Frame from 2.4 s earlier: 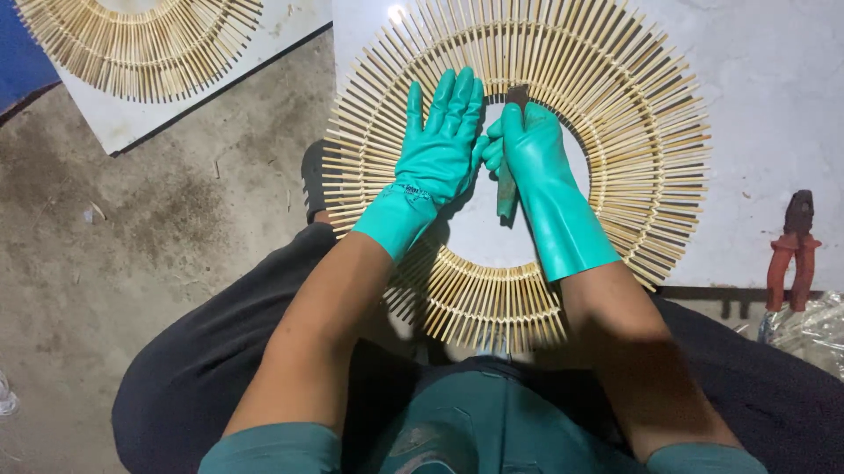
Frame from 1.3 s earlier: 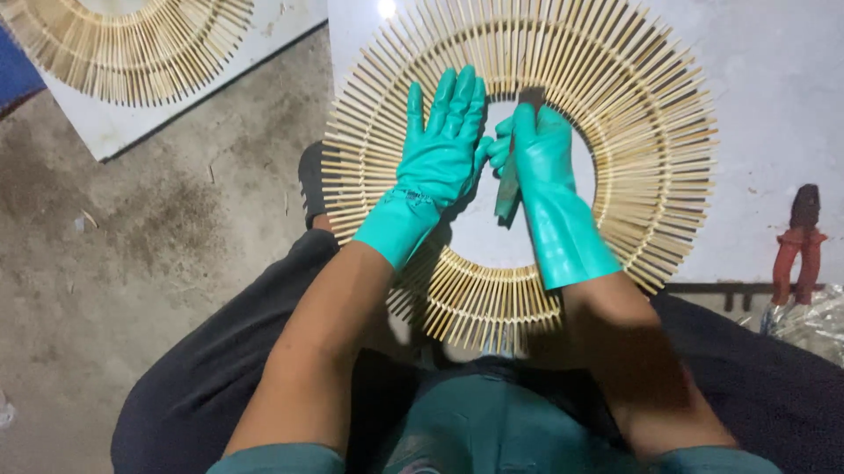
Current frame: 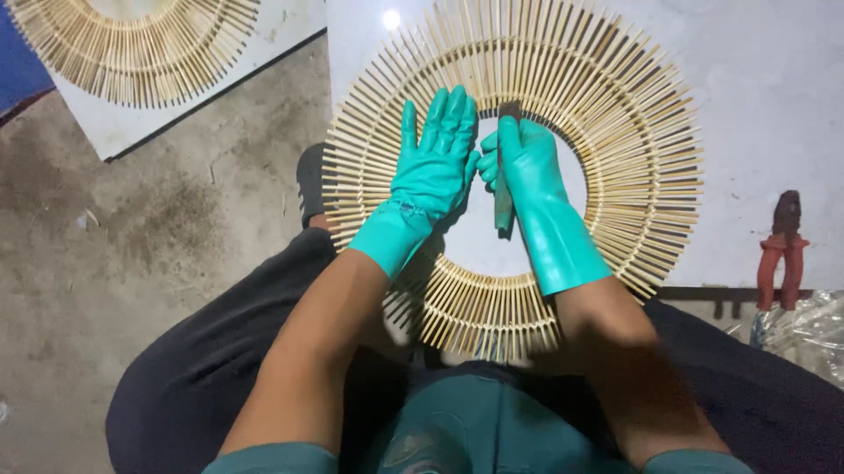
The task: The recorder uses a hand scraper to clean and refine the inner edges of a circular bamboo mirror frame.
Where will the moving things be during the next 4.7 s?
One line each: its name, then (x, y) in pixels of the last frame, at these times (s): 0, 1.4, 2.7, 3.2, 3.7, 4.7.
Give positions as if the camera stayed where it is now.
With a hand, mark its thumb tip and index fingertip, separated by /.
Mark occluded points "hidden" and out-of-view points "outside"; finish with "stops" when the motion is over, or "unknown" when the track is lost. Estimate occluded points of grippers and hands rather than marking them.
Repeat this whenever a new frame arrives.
left hand: (474, 158)/(467, 100) (472, 153)/(451, 93) (477, 150)/(471, 93) stops

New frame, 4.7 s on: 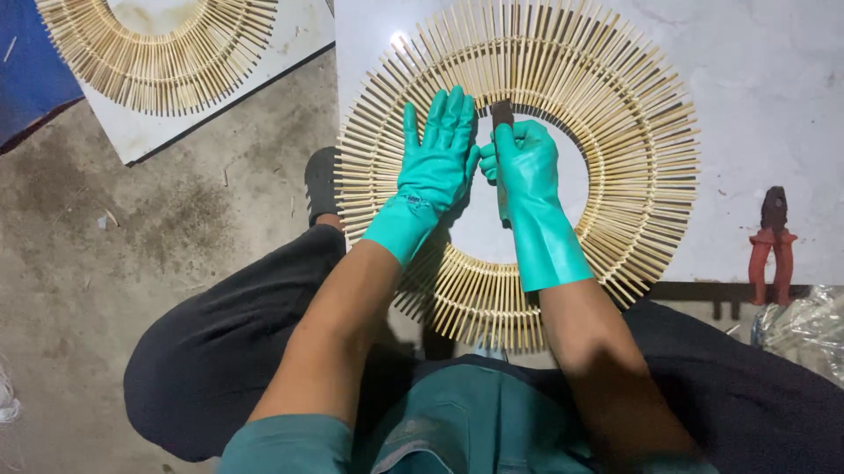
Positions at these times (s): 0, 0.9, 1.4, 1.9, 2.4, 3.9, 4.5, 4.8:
flat metal hand scraper: (504, 161) (505, 155) (503, 155) (506, 150) (506, 153) (515, 113) (523, 146) (523, 123)
right hand: (500, 125)/(501, 136) (504, 119)/(499, 130) (500, 119)/(495, 134) (503, 115)/(498, 129) (508, 117)/(503, 129) (511, 76)/(508, 89) (521, 111)/(515, 124) (519, 84)/(519, 101)

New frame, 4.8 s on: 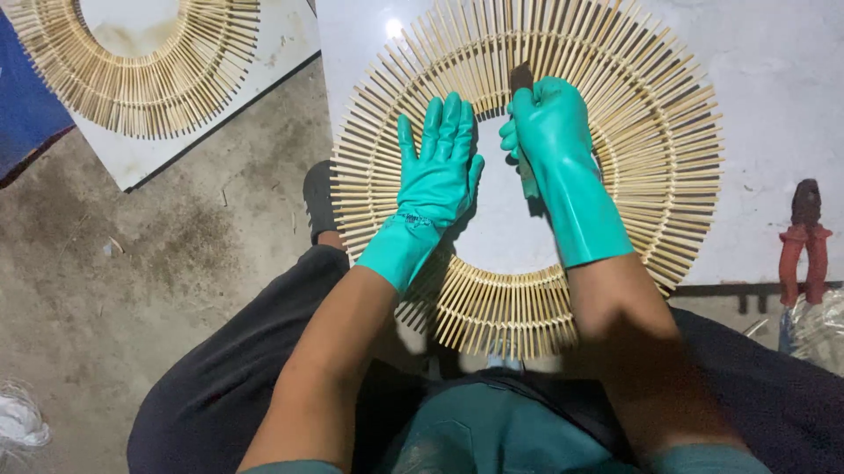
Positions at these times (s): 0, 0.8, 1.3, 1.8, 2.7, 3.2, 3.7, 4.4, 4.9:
flat metal hand scraper: (525, 133) (535, 116) (520, 100) (516, 162) (517, 157) (516, 158) (542, 89) (524, 169) (521, 163)
left hand: (479, 160)/(464, 104) (476, 160)/(461, 104) (475, 157)/(460, 101) (477, 158)/(460, 101) (476, 156)/(459, 99) (479, 154)/(461, 97) (492, 153)/(479, 93) (493, 149)/(481, 88) (491, 147)/(480, 86)
right hand: (519, 92)/(520, 110) (525, 75)/(528, 95) (514, 58)/(519, 73) (508, 124)/(506, 139) (514, 121)/(512, 137) (515, 121)/(511, 136) (528, 47)/(531, 63) (519, 123)/(517, 143) (516, 118)/(510, 140)

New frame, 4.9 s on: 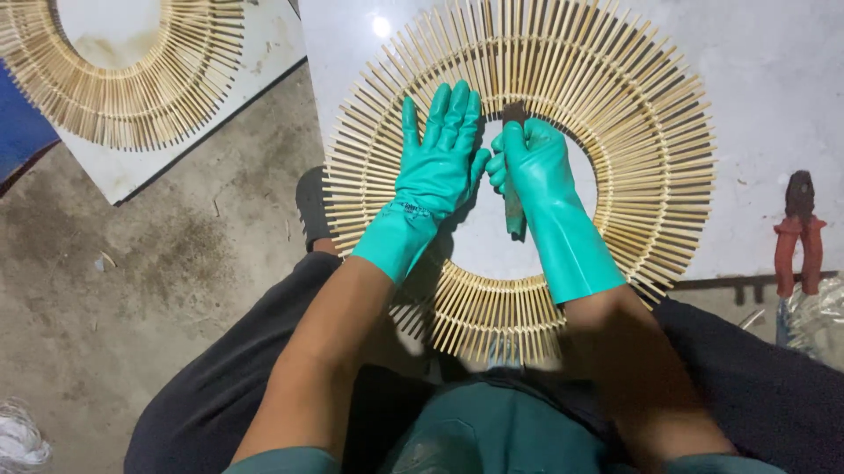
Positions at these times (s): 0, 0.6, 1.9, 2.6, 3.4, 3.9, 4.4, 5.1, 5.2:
circular bamboo mirror frame: (516, 196) (513, 188) (502, 168) (501, 178) (511, 172) (514, 185) (506, 186) stops
flat metal hand scraper: (513, 169) (516, 161) (511, 148) (511, 151) (517, 144) (515, 156) (504, 157) stops
left hand: (483, 153)/(471, 94) (456, 31)/outside outside outside (486, 121)/(475, 52) (475, 129)/(456, 63) stops
right hand: (507, 125)/(502, 146) (508, 116)/(504, 140) (504, 109)/(491, 119) (504, 117)/(491, 123) (507, 104)/(499, 117) (504, 109)/(496, 127) (495, 110)/(488, 128) stops

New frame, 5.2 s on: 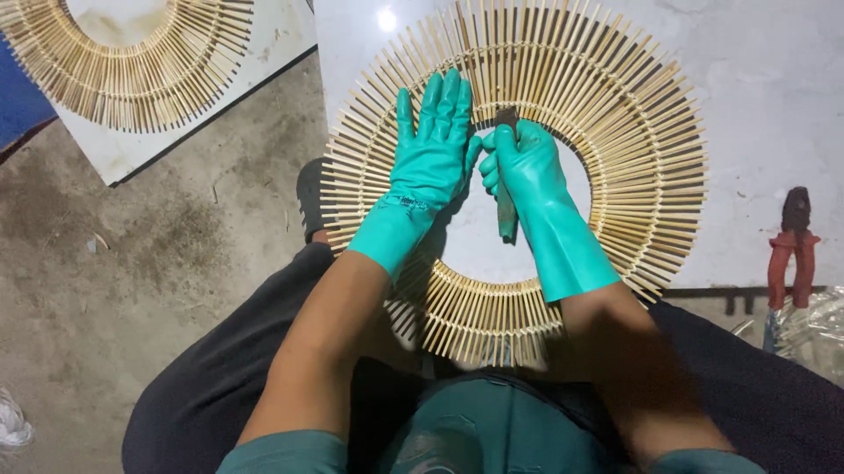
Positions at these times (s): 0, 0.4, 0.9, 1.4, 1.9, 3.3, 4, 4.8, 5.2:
right hand: (500, 128)/(491, 144) (504, 127)/(498, 143) (507, 125)/(499, 142) (498, 130)/(492, 147) (491, 128)/(486, 149) (502, 126)/(497, 146) (517, 124)/(507, 143) (510, 123)/(504, 147) (505, 120)/(498, 144)

